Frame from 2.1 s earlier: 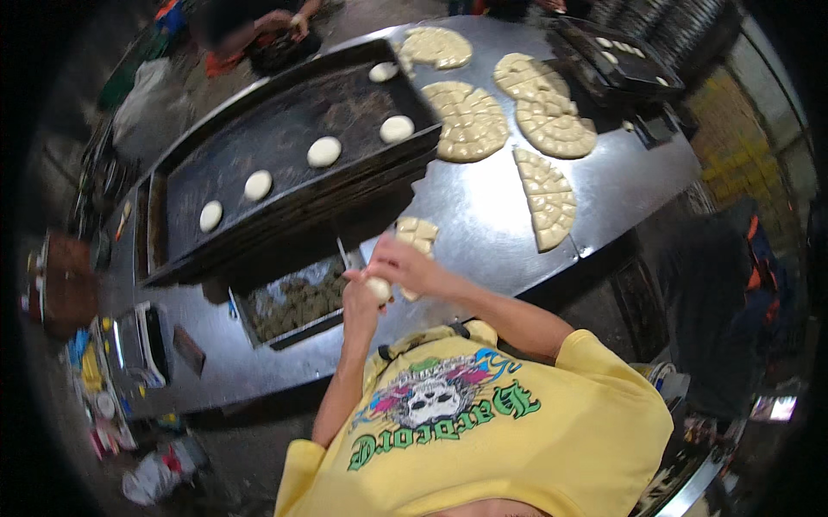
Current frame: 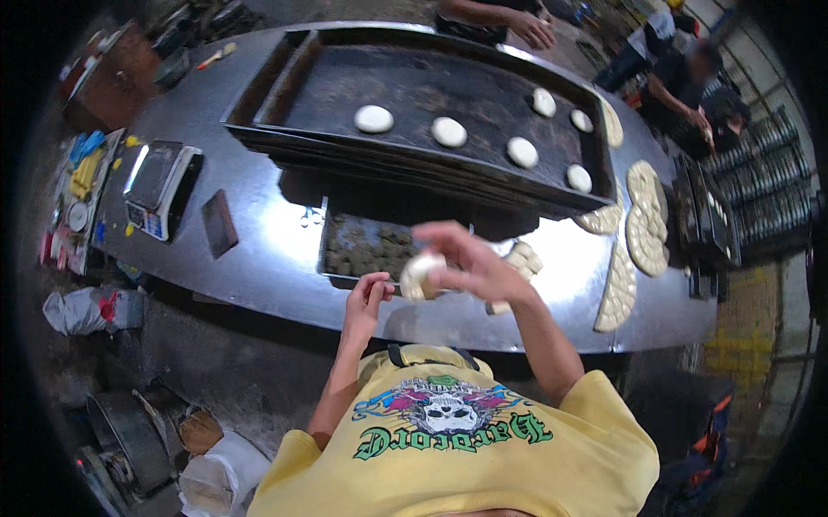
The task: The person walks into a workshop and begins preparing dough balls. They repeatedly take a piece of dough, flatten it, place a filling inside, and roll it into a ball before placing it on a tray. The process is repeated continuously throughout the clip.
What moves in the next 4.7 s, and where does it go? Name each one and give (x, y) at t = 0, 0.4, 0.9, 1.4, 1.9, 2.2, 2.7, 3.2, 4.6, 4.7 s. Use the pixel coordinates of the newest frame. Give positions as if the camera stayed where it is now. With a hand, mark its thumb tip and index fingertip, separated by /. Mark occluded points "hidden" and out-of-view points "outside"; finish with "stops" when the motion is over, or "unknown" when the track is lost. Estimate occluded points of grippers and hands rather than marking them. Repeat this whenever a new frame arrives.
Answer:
pale dough piece: (420, 275) (309, 103) stops
pale dough piece: hidden hidden hidden (511, 256) (469, 289) (346, 295) (324, 272) (370, 250) (462, 268) (460, 264)
left hand: (380, 283)/(386, 277) (269, 286)/(275, 278) (324, 236)/(331, 232) (489, 299)/(491, 295) (476, 294)/(467, 281) (350, 289)/(358, 286) (315, 262)/(327, 259) (367, 232)/(383, 236) (500, 275)/(505, 252) (500, 276)/(501, 256)
right hand: (431, 278)/(421, 234) (287, 128)/(294, 129) (459, 304)/(457, 303) (514, 260)/(526, 255) (485, 300)/(481, 284) (405, 266)/(404, 248) (358, 240)/(368, 219) (367, 253)/(373, 239) (499, 262)/(497, 262) (504, 261)/(501, 259)

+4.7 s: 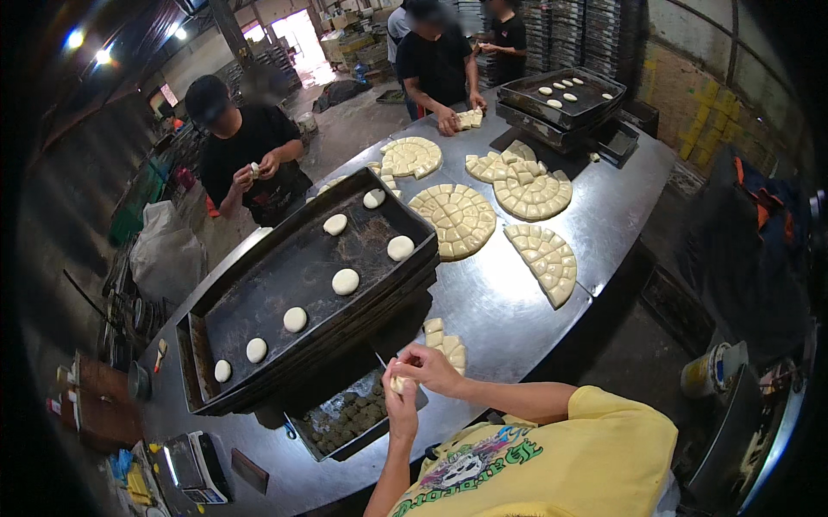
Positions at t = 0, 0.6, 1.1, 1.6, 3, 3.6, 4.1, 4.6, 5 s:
pale dough piece: (399, 383) (420, 350) (500, 337) hidden (366, 237) stops
pale dough piece: hidden hidden hidden hidden hidden (479, 282) (408, 368) (319, 481) (319, 445)
left hand: (402, 380)/(397, 363) (421, 352)/(426, 356) (423, 342)/(397, 331) (380, 351)/(365, 346) (422, 369)/(422, 364) (470, 369)/(454, 345) (406, 365)/(420, 367) (309, 479)/(314, 474) (315, 442)/(321, 435)
right hand: (396, 368)/(397, 365) (420, 345)/(415, 347) (491, 331)/(490, 332) (475, 321)/(475, 302) (429, 355)/(423, 353) (472, 289)/(475, 280) (408, 372)/(404, 357) (389, 400)/(381, 391) (330, 412)/(328, 397)

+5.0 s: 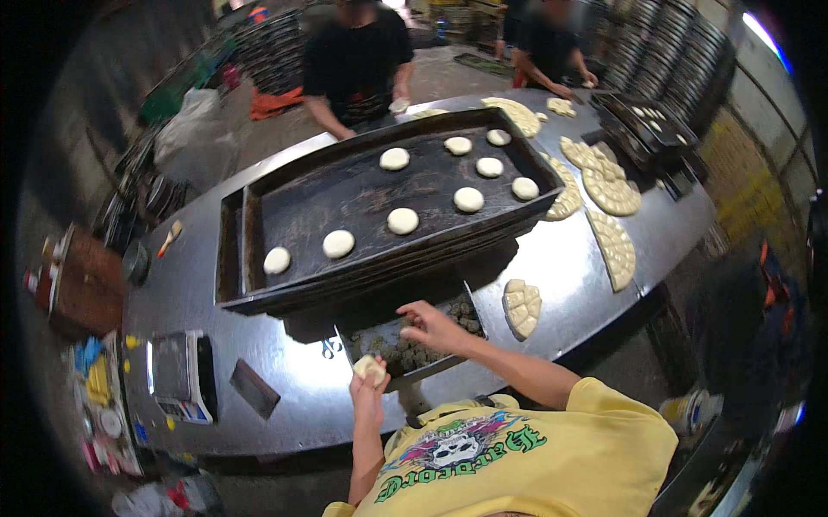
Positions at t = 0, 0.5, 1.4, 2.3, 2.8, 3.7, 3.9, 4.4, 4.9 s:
pale dough piece: (369, 371) (390, 336) (430, 340) (524, 313) hidden hidden hidden (557, 303) (468, 267)
left hand: (366, 366)/(372, 360) (389, 338)/(397, 330) (406, 328)/(425, 318) (511, 304)/(510, 304) (552, 297)/(541, 303) (455, 292)/(441, 287) (463, 290)/(452, 286) (488, 311)/(492, 305) (421, 383)/(415, 374)
right hand: (404, 333)/(405, 317) (400, 349)/(399, 339) (427, 355)/(433, 335) (528, 316)/(521, 310) (536, 302)/(535, 302) (540, 291)/(539, 272) (537, 287)/(539, 269) (554, 292)/(557, 280) (472, 263)/(459, 248)

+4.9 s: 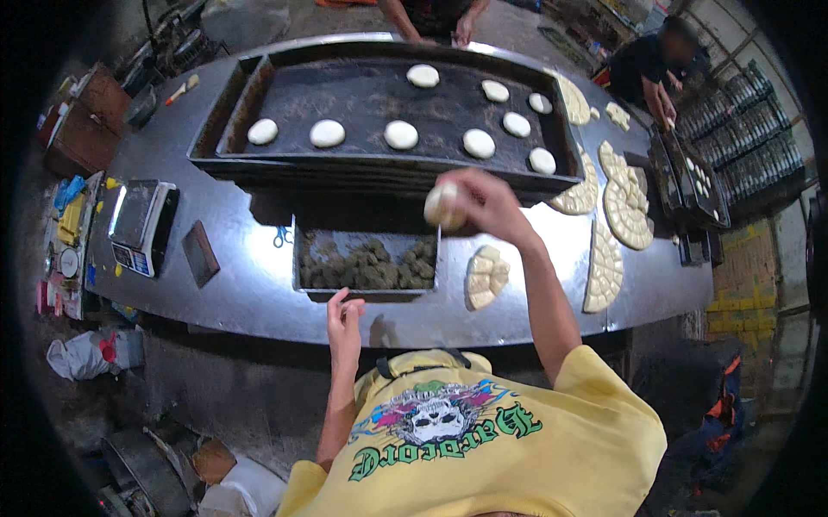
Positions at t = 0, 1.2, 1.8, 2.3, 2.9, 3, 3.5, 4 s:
pale dough piece: (444, 206) (455, 113) stops
pale dough piece: hidden (478, 266) (524, 280) (553, 261) (418, 270) (402, 269) (330, 280) (298, 265)
left hand: (351, 305)/(350, 294) (413, 296)/(418, 291) (469, 282)/(469, 277) (518, 279)/(515, 279) (415, 258)/(412, 257) (393, 258)/(391, 260) (330, 280)/(344, 270) (301, 259)/(305, 256)
right hand: (450, 203)/(445, 182) (466, 274)/(484, 265) (521, 279)/(527, 280) (547, 263)/(558, 251) (437, 270)/(428, 258) (406, 276)/(408, 259) (335, 279)/(339, 273) (381, 247)/(399, 238)

